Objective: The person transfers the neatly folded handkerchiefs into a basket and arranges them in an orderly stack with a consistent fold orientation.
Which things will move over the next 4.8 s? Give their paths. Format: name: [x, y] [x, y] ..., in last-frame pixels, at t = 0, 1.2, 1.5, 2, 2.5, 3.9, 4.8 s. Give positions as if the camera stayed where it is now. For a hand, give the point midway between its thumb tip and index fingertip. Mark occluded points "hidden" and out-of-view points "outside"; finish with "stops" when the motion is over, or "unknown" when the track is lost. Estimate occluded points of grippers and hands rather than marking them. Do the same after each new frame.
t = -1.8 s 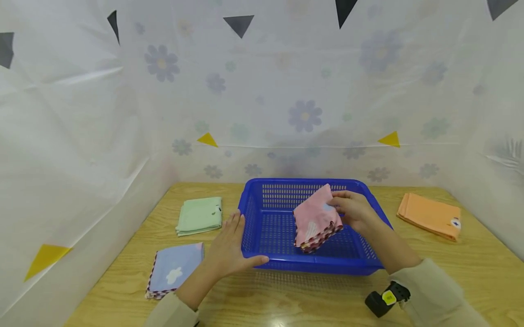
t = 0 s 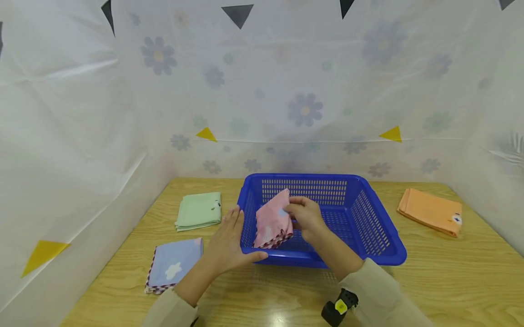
pink folded handkerchief: [273, 222] [268, 226] [271, 228] [273, 232] [276, 233] stops
right hand: [287, 204] [281, 216] [286, 218] [292, 227] [297, 228] [336, 210] [364, 195]

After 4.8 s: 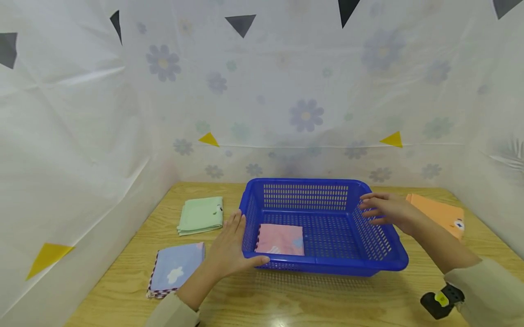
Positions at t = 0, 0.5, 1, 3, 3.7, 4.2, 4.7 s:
orange folded handkerchief: [436, 213] [436, 213] [436, 213] [436, 213] [436, 213] [436, 213] [425, 215]
right hand: [365, 199] [387, 196] [405, 198] unknown

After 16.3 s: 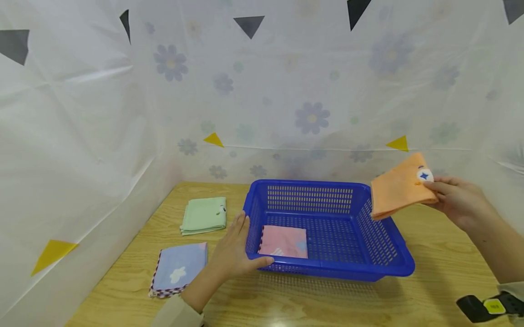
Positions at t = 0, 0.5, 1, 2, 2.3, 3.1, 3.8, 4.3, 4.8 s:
orange folded handkerchief: hidden hidden hidden [353, 214] [346, 218] [338, 224] [334, 228] [332, 230] [337, 236]

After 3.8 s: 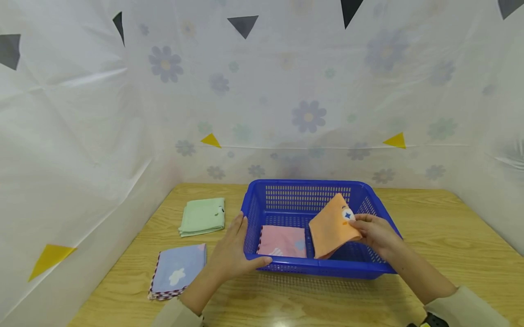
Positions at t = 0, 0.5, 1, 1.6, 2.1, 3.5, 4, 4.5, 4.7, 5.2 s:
orange folded handkerchief: [332, 227] [331, 229] [335, 234] [339, 237] [339, 243] stops
right hand: [350, 220] [351, 224] [360, 231] [369, 234] [373, 222] [385, 231] [387, 237] stops

